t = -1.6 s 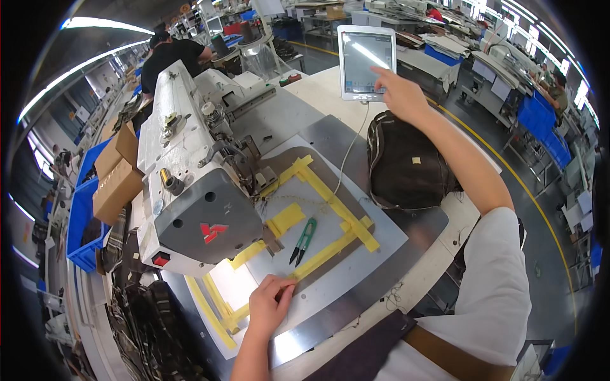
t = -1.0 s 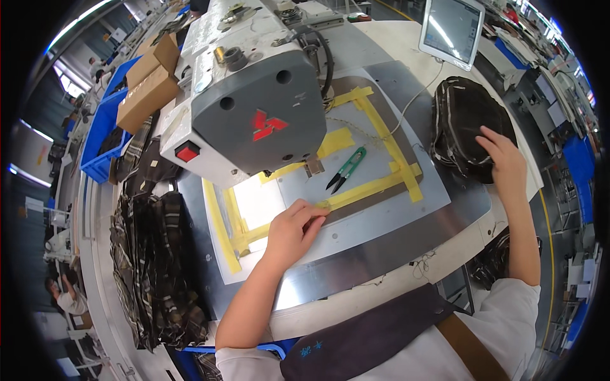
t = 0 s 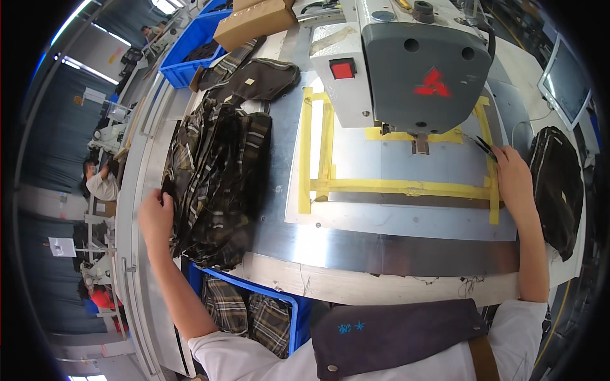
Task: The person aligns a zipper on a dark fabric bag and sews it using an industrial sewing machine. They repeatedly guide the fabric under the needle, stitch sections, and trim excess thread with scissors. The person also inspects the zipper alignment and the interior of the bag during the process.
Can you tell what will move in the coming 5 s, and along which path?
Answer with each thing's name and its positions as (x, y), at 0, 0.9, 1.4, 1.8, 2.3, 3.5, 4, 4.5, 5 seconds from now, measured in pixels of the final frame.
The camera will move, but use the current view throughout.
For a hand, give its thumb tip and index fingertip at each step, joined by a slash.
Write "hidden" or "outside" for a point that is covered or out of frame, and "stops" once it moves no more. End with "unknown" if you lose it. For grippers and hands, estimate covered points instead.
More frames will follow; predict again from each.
dark zippered fabric bag: hidden (410, 251) (415, 241) (415, 240) (392, 236) (392, 243) (396, 240) stops
left hand: (165, 194)/(160, 194) (369, 206)/(377, 184) (408, 185)/(402, 175) (401, 180)/(397, 169) (398, 175)/(397, 167) (394, 188)/(400, 179) (398, 187)/(405, 183) stops
right hand: (501, 168)/(497, 151) (410, 209)/(407, 178) (418, 185)/(419, 182) (420, 185)/(418, 182) (417, 183)/(419, 172) (414, 199)/(416, 190) (414, 187)/(413, 180) (415, 178)/(413, 175) (419, 179)/(418, 176)

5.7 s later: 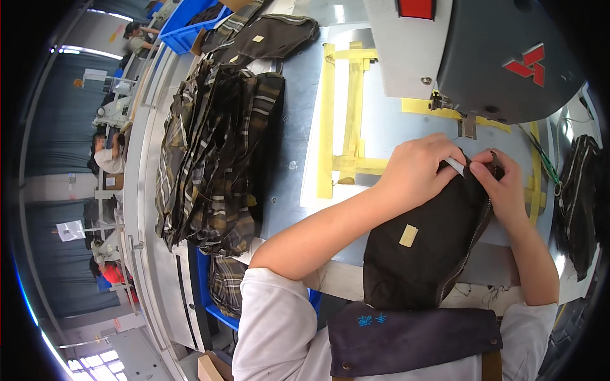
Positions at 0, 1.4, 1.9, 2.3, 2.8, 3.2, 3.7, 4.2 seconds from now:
left hand: (448, 171)/(456, 164) (449, 175)/(448, 168) (445, 166)/(444, 158) (450, 168)/(448, 157) (446, 178)/(446, 170) (444, 171)/(441, 162) (449, 174)/(454, 169) (449, 174)/(447, 164)
right hand: (472, 167)/(474, 164) (465, 175)/(468, 172) (474, 165)/(471, 160) (465, 171)/(465, 165) (459, 168)/(458, 168) (461, 180)/(460, 173) (462, 170)/(462, 170) (462, 175)/(465, 174)

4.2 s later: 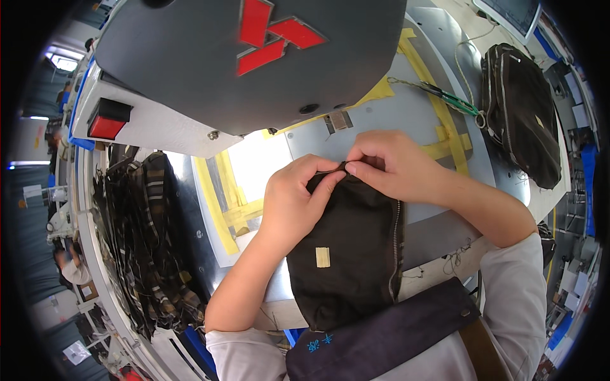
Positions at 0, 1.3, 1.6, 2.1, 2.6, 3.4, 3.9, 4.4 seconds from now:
dark zippered fabric bag: (347, 248) (348, 247) (346, 245) (345, 244) (348, 242) (361, 225) (357, 215) (358, 216)
left hand: (337, 177)/(331, 167) (332, 172)/(327, 165) (327, 166)/(321, 162) (327, 164)/(321, 160) (328, 159)/(322, 153) (329, 138)/(321, 138) (326, 123)/(314, 117) (326, 127)/(319, 114)
right hand: (350, 172)/(355, 168) (345, 168)/(348, 161) (345, 169)/(347, 158) (348, 168)/(352, 159) (347, 162)/(353, 154) (355, 128)/(357, 115) (353, 115)/(349, 108) (361, 130)/(347, 127)

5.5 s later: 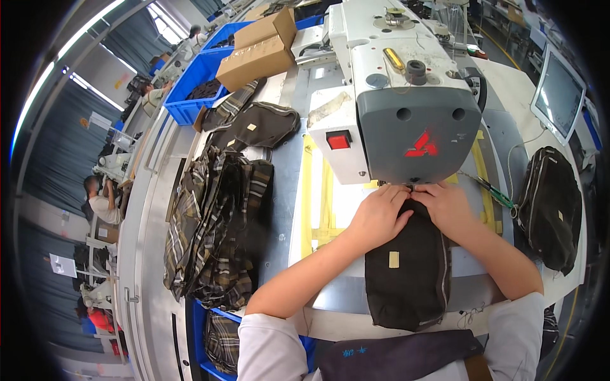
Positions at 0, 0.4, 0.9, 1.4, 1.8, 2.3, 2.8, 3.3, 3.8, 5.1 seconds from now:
right hand: (426, 203)/(417, 196) (429, 197)/(432, 192) (428, 193)/(430, 181) (425, 192)/(427, 188) (428, 195)/(430, 189) (423, 196)/(425, 187) (427, 187)/(428, 183) (427, 190)/(426, 186) (430, 192)/(427, 189) (427, 198)/(421, 194)

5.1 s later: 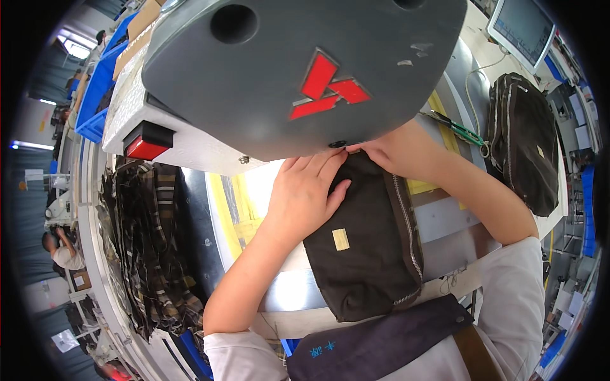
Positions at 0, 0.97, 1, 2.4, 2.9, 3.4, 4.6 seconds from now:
left hand: (341, 183)/(343, 156) (339, 190)/(344, 157) (338, 190)/(344, 158) (333, 185)/(339, 154) (335, 177)/(332, 150) (335, 178)/(333, 150) (337, 186)/(337, 157)
right hand: (370, 150)/(360, 147) (377, 168)/(360, 149) (377, 168)/(361, 149) (376, 165)/(361, 147) (375, 157)/(360, 142) (374, 157)/(360, 143) (379, 164)/(361, 146)

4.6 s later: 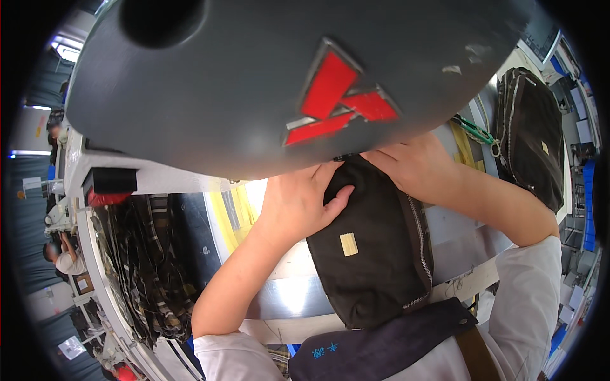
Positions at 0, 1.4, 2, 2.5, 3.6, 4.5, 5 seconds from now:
green thread snips: (475, 130) (475, 130) (475, 130) (454, 139) (380, 173) (407, 155) (407, 155)
dark zippered fabric bag: (371, 239) (365, 241) (351, 286) (347, 283) (342, 284) (351, 288) (355, 289)
left hand: (340, 188)/(339, 157) (332, 182)/(332, 156) (341, 219)/(336, 204) (335, 226)/(332, 212) (339, 231)/(336, 220) (345, 222)/(340, 210) (351, 231)/(341, 211)
right hand: (384, 164)/(365, 145) (378, 160)/(366, 144) (385, 243)/(384, 234) (460, 143)/(459, 137) (380, 184)/(392, 169) (366, 226)/(367, 211) (362, 233)/(366, 220)

